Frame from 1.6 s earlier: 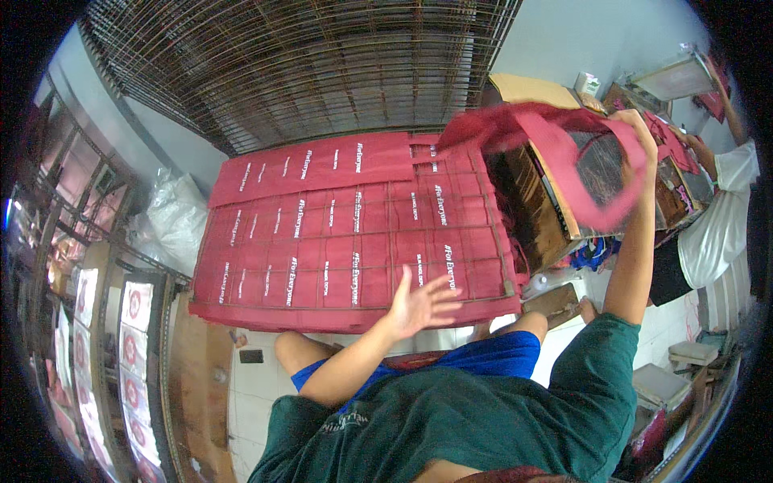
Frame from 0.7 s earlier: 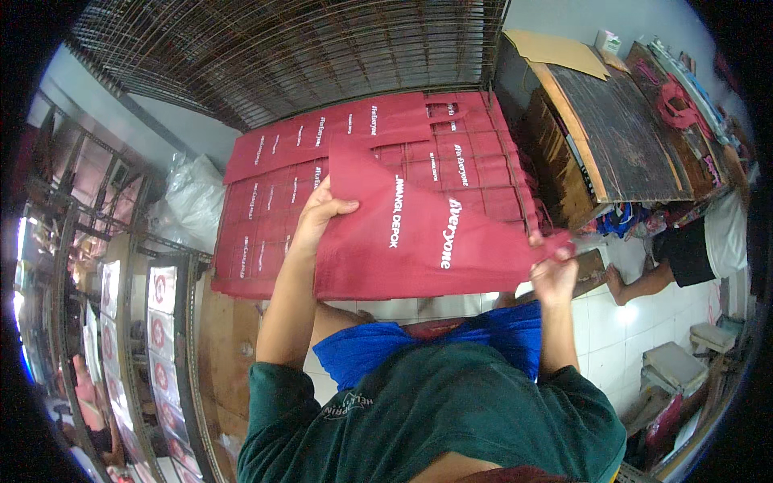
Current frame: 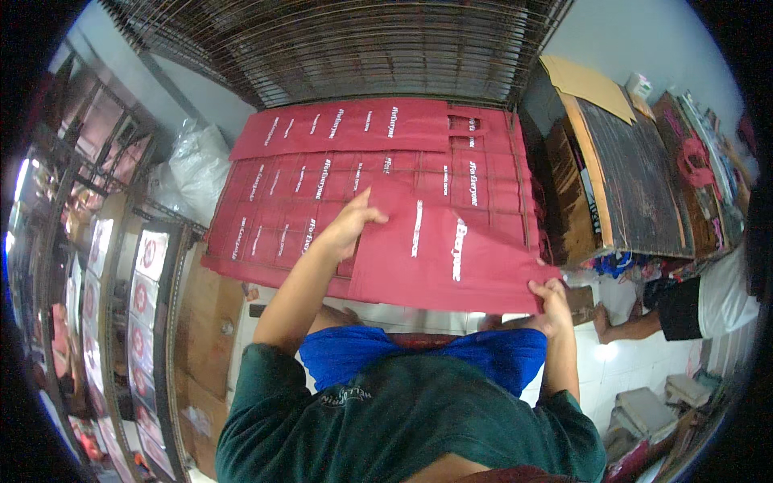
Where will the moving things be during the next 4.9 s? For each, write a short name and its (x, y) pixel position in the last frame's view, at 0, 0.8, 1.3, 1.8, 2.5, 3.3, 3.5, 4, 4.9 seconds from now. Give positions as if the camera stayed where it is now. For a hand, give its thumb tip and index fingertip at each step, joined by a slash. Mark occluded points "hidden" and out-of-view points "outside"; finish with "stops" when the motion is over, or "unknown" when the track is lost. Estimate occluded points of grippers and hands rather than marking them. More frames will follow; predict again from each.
red printed tote bag: (437, 245) (446, 120) (447, 124) (441, 128) (441, 121) stops
red printed tote bag: hidden hidden hidden hidden (648, 171) (599, 151) (542, 128) (335, 238) (220, 256)
left hand: (383, 219)/(394, 186) (340, 356)/(318, 339) (336, 347)/(317, 332) (334, 348)/(315, 333) (328, 350)/(312, 333) (410, 329)/(414, 304) (427, 235)/(497, 258) (311, 189)/(333, 181) (187, 226)/(194, 202)
right hand: (535, 280)/(544, 277) (517, 147)/(520, 140) (512, 144)/(514, 139) (510, 144)/(513, 139) (619, 186)/(633, 175) (631, 184)/(633, 174) (626, 199)/(623, 185) (486, 312)/(463, 299) (294, 263)/(293, 224)

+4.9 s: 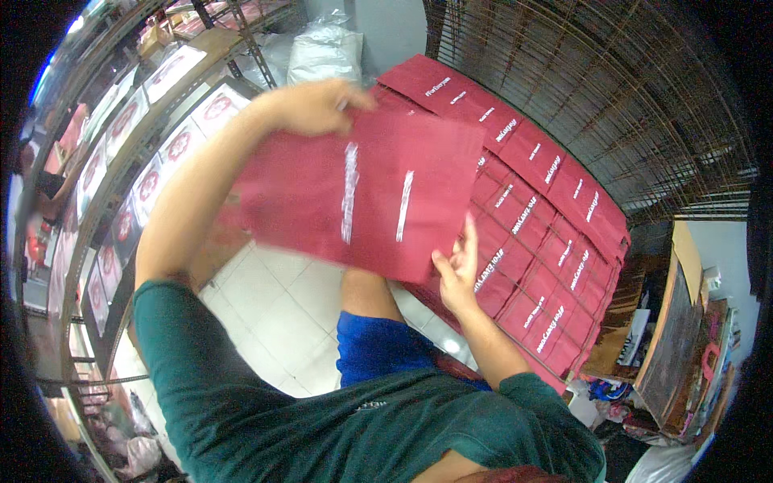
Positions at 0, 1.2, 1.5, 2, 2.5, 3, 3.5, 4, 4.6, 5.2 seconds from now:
red printed tote bag: (587, 199) (587, 199) (587, 199) (587, 199) (572, 194) (587, 212) (589, 213) (597, 213) stops
red printed tote bag: (368, 193) (400, 121) stops
left hand: (341, 126)/(364, 106) (372, 319)/(375, 294) (370, 318)/(373, 294) (361, 317)/(362, 293) (367, 309)/(365, 286) (366, 308)/(361, 286) (368, 308)/(362, 285) (367, 307)/(362, 285) (377, 311)/(375, 285) (378, 313)/(376, 288)
right hand: (433, 250)/(457, 211) (421, 159)/(440, 146) (423, 155)/(442, 144) (601, 232)/(605, 235) (608, 253)/(611, 252) (614, 274)/(616, 268) (618, 272)/(622, 266) (654, 382)/(664, 379) (649, 355)/(664, 342) (618, 382)/(647, 376)

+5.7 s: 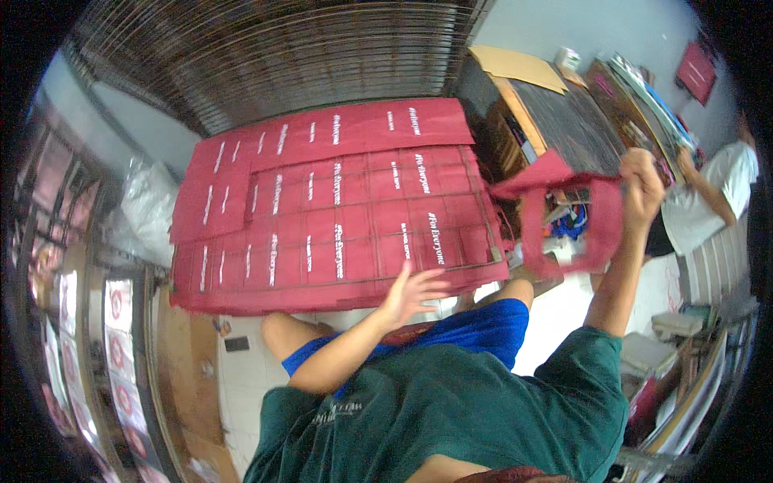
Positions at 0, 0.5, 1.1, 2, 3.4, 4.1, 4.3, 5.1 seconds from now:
red printed tote bag: (553, 175) (572, 191) (359, 70) (280, 187) (274, 189) stops
left hand: (407, 264)/(440, 271) (479, 195)/(488, 194) (341, 51)/(330, 32) (264, 217)/(245, 224) (256, 226)/(225, 230) (264, 340)/(238, 350) (318, 390)/(301, 393) (302, 438)/(299, 441)
right hand: (625, 171)/(626, 173) (626, 205)/(645, 169) (485, 159)/(433, 156) (369, 156)/(365, 153) (370, 172)/(367, 173) (465, 222)/(464, 218) (458, 277)/(456, 264) (375, 277)/(372, 269)

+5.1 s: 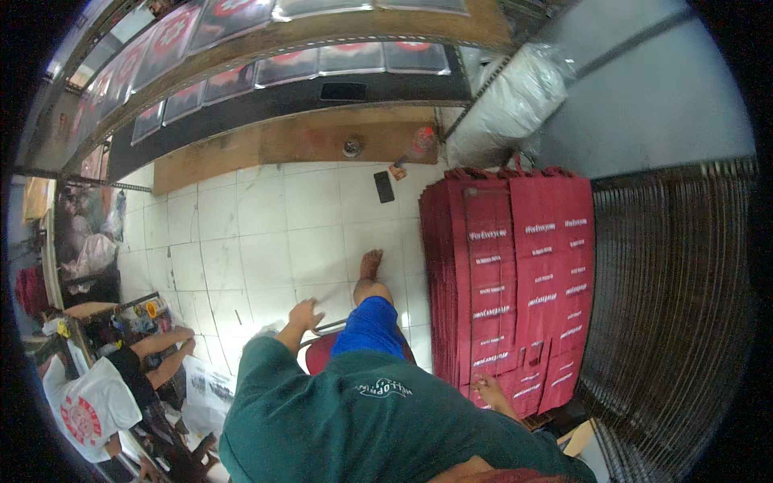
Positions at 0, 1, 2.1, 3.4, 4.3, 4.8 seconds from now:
left hand: (325, 315)/(316, 303) (268, 278)/(257, 273) (191, 323)/(196, 331) (81, 276)/(88, 281) (32, 275)/(28, 285) (33, 270)/(32, 283)
right hand: (471, 383)/(474, 374) (440, 249)/(435, 241) (221, 154)/(225, 152) (83, 192)/(87, 180) unknown

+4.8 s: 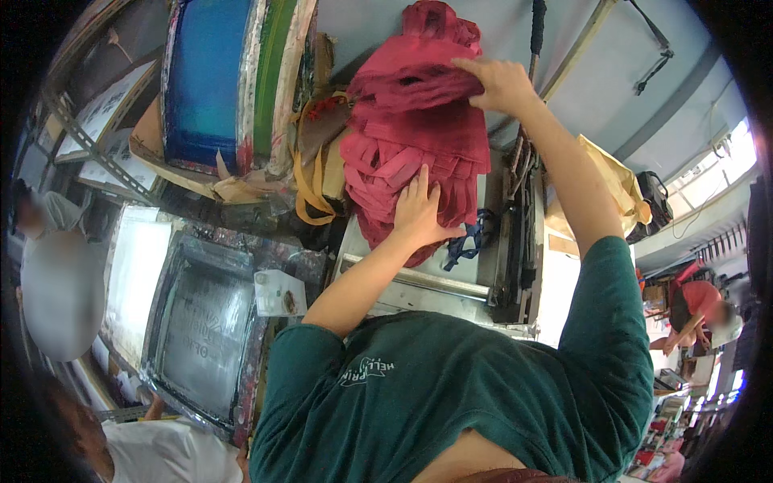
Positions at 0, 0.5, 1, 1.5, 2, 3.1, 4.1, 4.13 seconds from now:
stack of plain red tote bags: (417, 75) (416, 68) (425, 43) (429, 66) (447, 100) (451, 124) (495, 154) (499, 163)
left hand: (460, 233)/(434, 182) (414, 135)/(417, 123) (433, 78)/(425, 73) (443, 107)/(438, 104) (347, 81)/(397, 102) (401, 86)/(404, 98) (416, 174)/(408, 129) (428, 210)/(418, 149)
right hand: (475, 100)/(454, 61) (475, 93)/(456, 55) (475, 83)/(478, 30) (464, 111)/(476, 68) (496, 139)/(491, 112) (522, 128)/(501, 139) (561, 238)/(562, 184) (552, 260)/(553, 205)

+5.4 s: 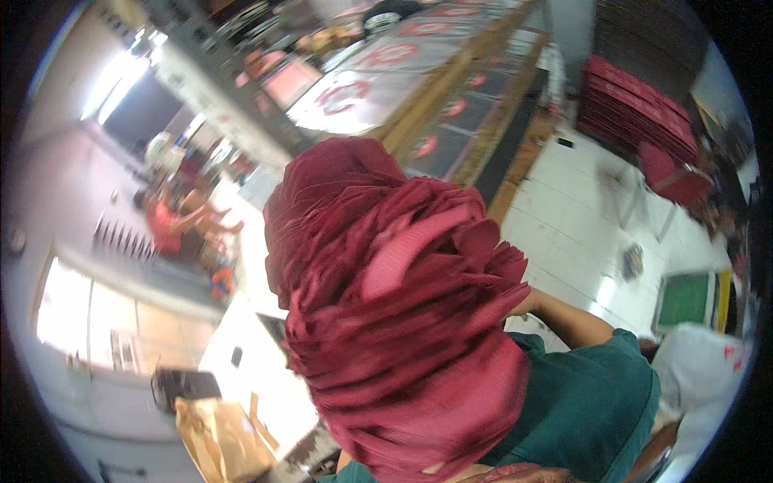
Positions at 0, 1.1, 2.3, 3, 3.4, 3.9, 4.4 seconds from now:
stack of plain red tote bags: (405, 326) (639, 213) (724, 243) (705, 207) (708, 210) (740, 234) (747, 222)
left hand: (395, 363)/(371, 344) (618, 224)/(612, 189) (717, 216)/(721, 223) (700, 196)/(696, 203) (705, 193)/(700, 194) (738, 206)/(734, 210) (744, 198)/(742, 203)
right hand: (492, 329)/(471, 278) (651, 251)/(649, 242) (721, 266)/(719, 273) (714, 209)/(710, 221) (715, 224)/(711, 230) (745, 262)/(742, 270) unknown

